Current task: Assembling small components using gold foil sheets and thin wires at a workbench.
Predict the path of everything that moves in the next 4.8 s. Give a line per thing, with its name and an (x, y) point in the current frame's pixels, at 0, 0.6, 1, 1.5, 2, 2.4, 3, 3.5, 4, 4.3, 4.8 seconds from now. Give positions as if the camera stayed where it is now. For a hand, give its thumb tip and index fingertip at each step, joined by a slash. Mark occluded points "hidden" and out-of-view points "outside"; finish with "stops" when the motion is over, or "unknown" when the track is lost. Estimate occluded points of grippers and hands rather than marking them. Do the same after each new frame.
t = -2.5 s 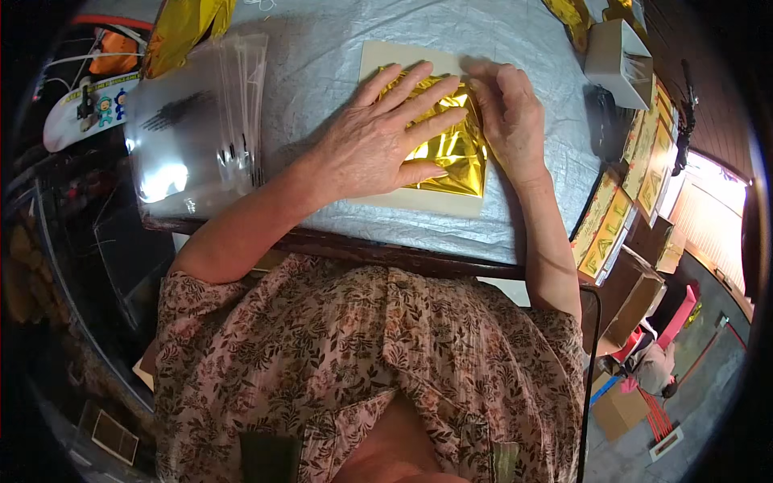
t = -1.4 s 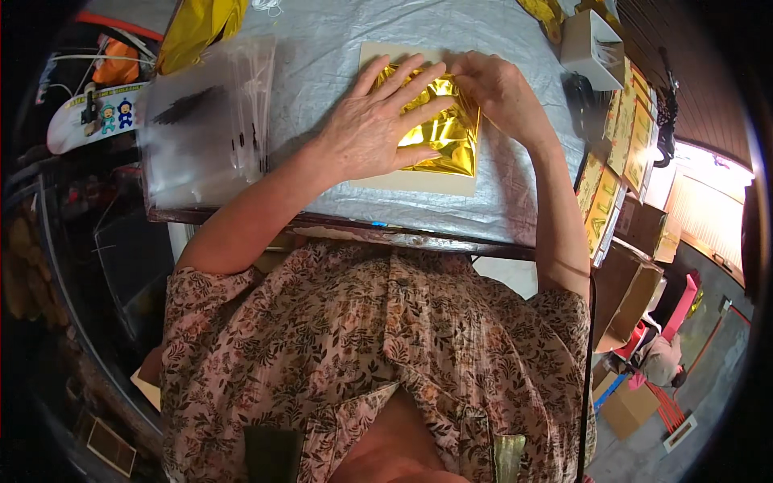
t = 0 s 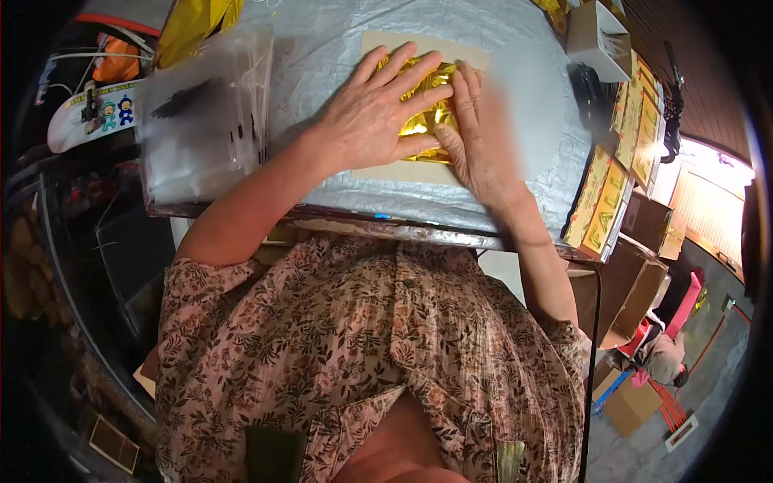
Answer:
thin translucent straw: hidden hidden hidden hidden hidden hidden (447, 184) (418, 169) stops
left hand: (434, 138)/(449, 83) (422, 137)/(443, 65) (423, 110)/(434, 45) unknown
right hand: (436, 127)/(458, 74) (442, 119)/(455, 71) (439, 118)/(456, 70) (429, 122)/(454, 72) (629, 60)/(632, 55) (614, 39)/(628, 36) (467, 214)/(469, 217) (435, 192)/(442, 188) (438, 197)/(443, 194) (434, 190)/(439, 193) (429, 195)/(435, 194)

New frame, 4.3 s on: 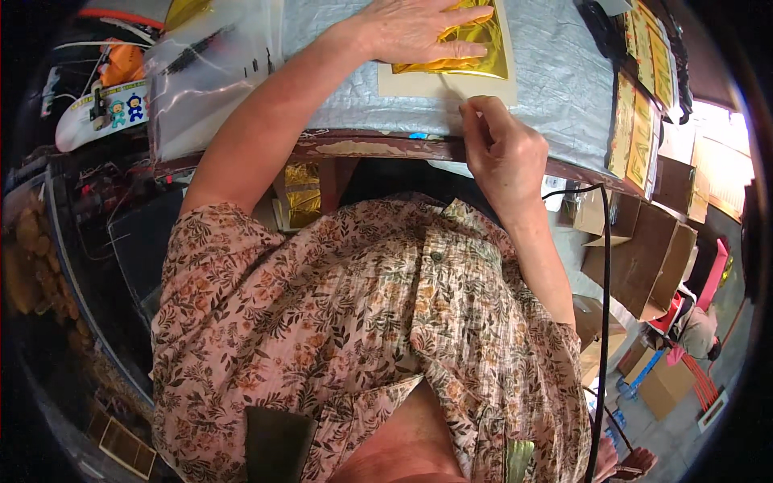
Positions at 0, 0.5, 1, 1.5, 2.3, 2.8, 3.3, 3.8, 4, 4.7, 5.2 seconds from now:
thin translucent straw: (454, 91) (450, 91) (446, 88) (463, 91) (480, 96) (477, 94) (470, 93) hidden hidden hidden hidden
right hand: (470, 110)/(475, 113) (465, 117)/(471, 115) (453, 105)/(461, 109) (473, 111)/(480, 112) (493, 121)/(499, 122) (488, 112)/(495, 112) (483, 115)/(490, 116) (579, 93)/(576, 104) (635, 16)/(633, 25) (493, 73)/(498, 37) (485, 45)/(482, 3)

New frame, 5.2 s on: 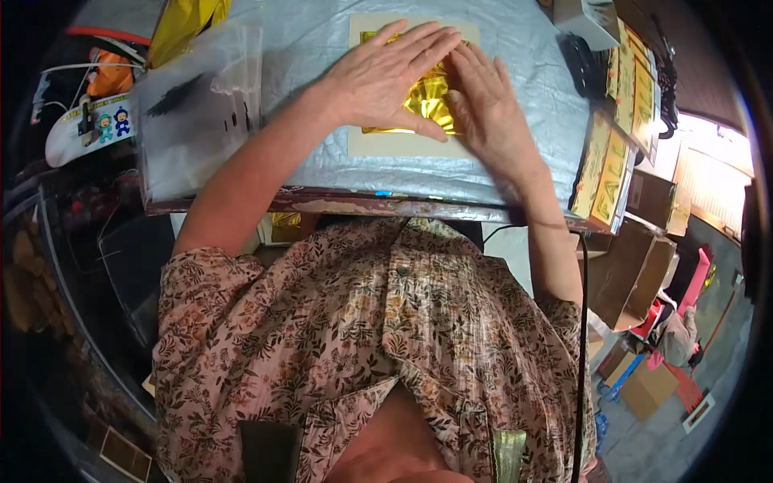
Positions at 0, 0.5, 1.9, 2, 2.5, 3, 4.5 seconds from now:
left hand: (440, 132)/(457, 34) (420, 134)/(432, 28) (371, 113)/(352, 24) (380, 118)/(357, 28) (437, 123)/(428, 21) unknown
right hand: (456, 93)/(457, 49) (422, 97)/(447, 43) (428, 91)/(445, 42) (431, 89)/(447, 41) (426, 88)/(443, 38) (467, 68)/(471, 25) (471, 72)/(474, 87)

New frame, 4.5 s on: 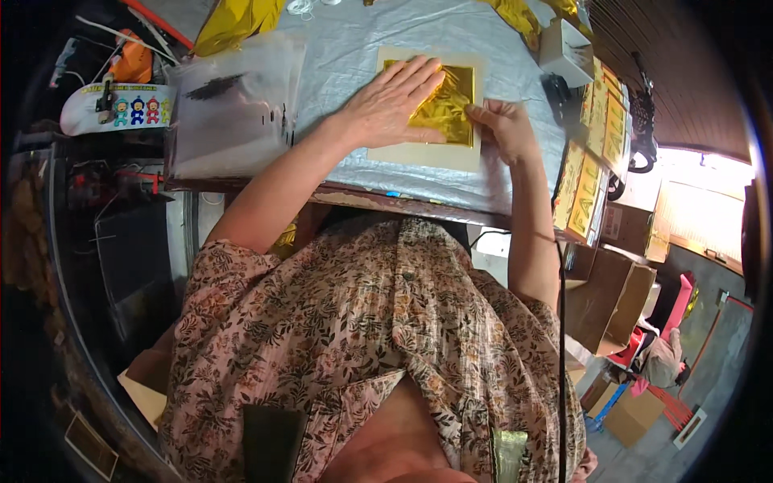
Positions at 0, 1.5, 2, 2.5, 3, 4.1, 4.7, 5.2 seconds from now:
folded gold foil sheet: (429, 104) (501, 122) (474, 125) (482, 126) (525, 114) (504, 88) (497, 99) (486, 109)
beige backing card: (428, 109) (483, 131) (464, 129) (464, 136) (492, 128) (490, 93) (480, 112) (473, 121)
small white ribbon coil: hidden hidden hidden hidden hidden (343, 4) (448, 75) (432, 105)
left hand: (439, 137)/(439, 69) (462, 96)/(457, 111) (435, 124)/(437, 100) (440, 114)/(445, 99) (474, 103)/(476, 110) (344, 7)/(332, 3) (447, 80)/(439, 74) (448, 106)/(445, 52)
right hand: (469, 104)/(470, 117) (524, 145)/(515, 133) (524, 146)/(513, 141) (521, 148)/(509, 138) (536, 141)/(510, 111) (530, 121)/(519, 107) (533, 133)/(524, 125) (519, 142)/(509, 135)

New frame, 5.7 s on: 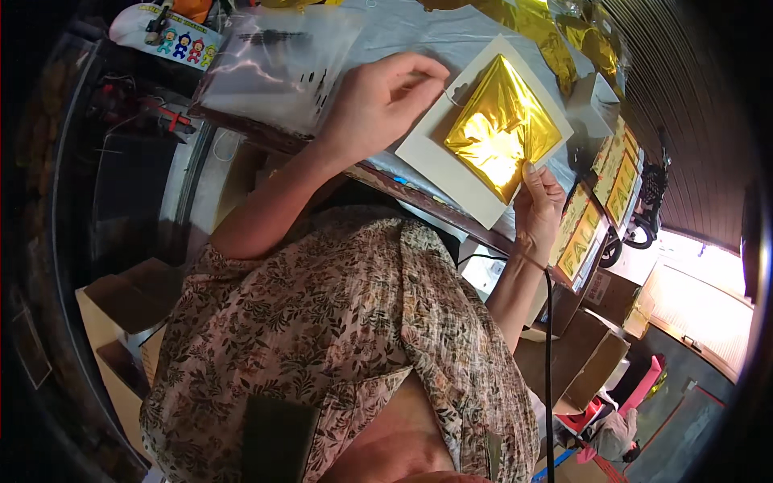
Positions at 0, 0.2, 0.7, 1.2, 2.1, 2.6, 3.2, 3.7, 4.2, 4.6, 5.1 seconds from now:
folded gold foil sheet: (502, 127) (497, 126) (492, 127) (486, 126) (485, 126) (474, 127) (472, 133) (471, 130) (512, 115) (497, 114) (533, 161)
beige backing card: (487, 133) (483, 131) (479, 133) (475, 133) (475, 132) (465, 131) (461, 138) (458, 137) (503, 118) (490, 117) (521, 164)
clear plastic bag: (275, 70) (275, 70) (275, 70) (275, 70) (275, 70) (275, 70) (275, 70) (275, 70) (281, 61) (277, 66) (318, 65)
left hand: (436, 85)/(444, 70) (440, 89)/(444, 79) (431, 103)/(447, 86) (439, 102)/(439, 86) (424, 120)/(446, 59) (448, 101)/(448, 76) (441, 107)/(437, 59) (435, 105)/(429, 58) (259, 76)/(266, 60) (260, 63)/(261, 60) (390, 25)/(379, 17)
right hand: (528, 168)/(521, 157) (525, 168)/(516, 156) (520, 168)/(512, 160) (513, 167)/(505, 152) (509, 166)/(501, 155) (510, 167)/(501, 157) (511, 173)/(501, 165) (508, 158)/(501, 159) (541, 148)/(533, 160) (531, 150)/(523, 158) (556, 199)/(550, 197)

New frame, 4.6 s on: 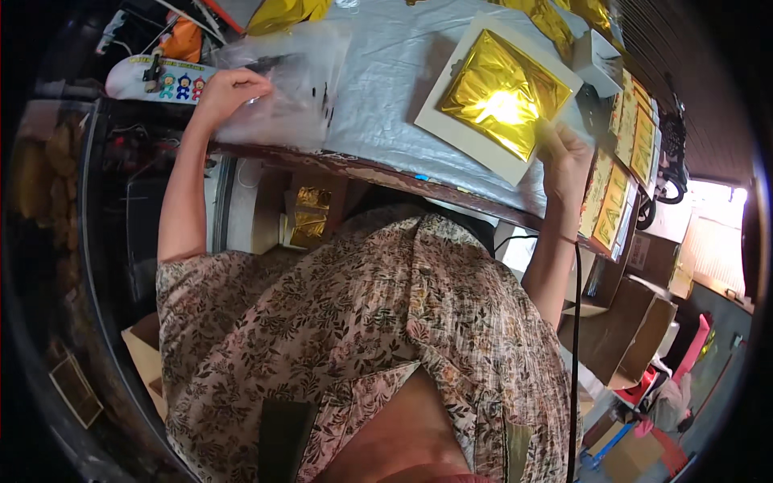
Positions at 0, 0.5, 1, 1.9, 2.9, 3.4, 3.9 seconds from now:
folded gold foil sheet: (504, 94) (550, 135) (516, 158) (514, 130) (488, 111) (483, 106) (479, 100)
beige backing card: (498, 99) (539, 140) (508, 166) (506, 139) (481, 121) (477, 114) (473, 106)
clear plastic bag: (280, 89) (317, 83) (434, 104) (424, 109) (449, 112) (449, 105) (453, 96)
left hand: (263, 90)/(264, 87) (376, 28)/(364, 23) (457, 109)/(442, 86) (445, 123)/(433, 117) (462, 123)/(453, 122) (466, 122)/(454, 123) (478, 124)/(466, 126)
right hand: (545, 124)/(539, 134) (580, 170)/(574, 169) (549, 176)/(548, 185) (551, 148)/(546, 150) (515, 129)/(516, 141) (512, 122)/(511, 133) (505, 119)/(505, 130)

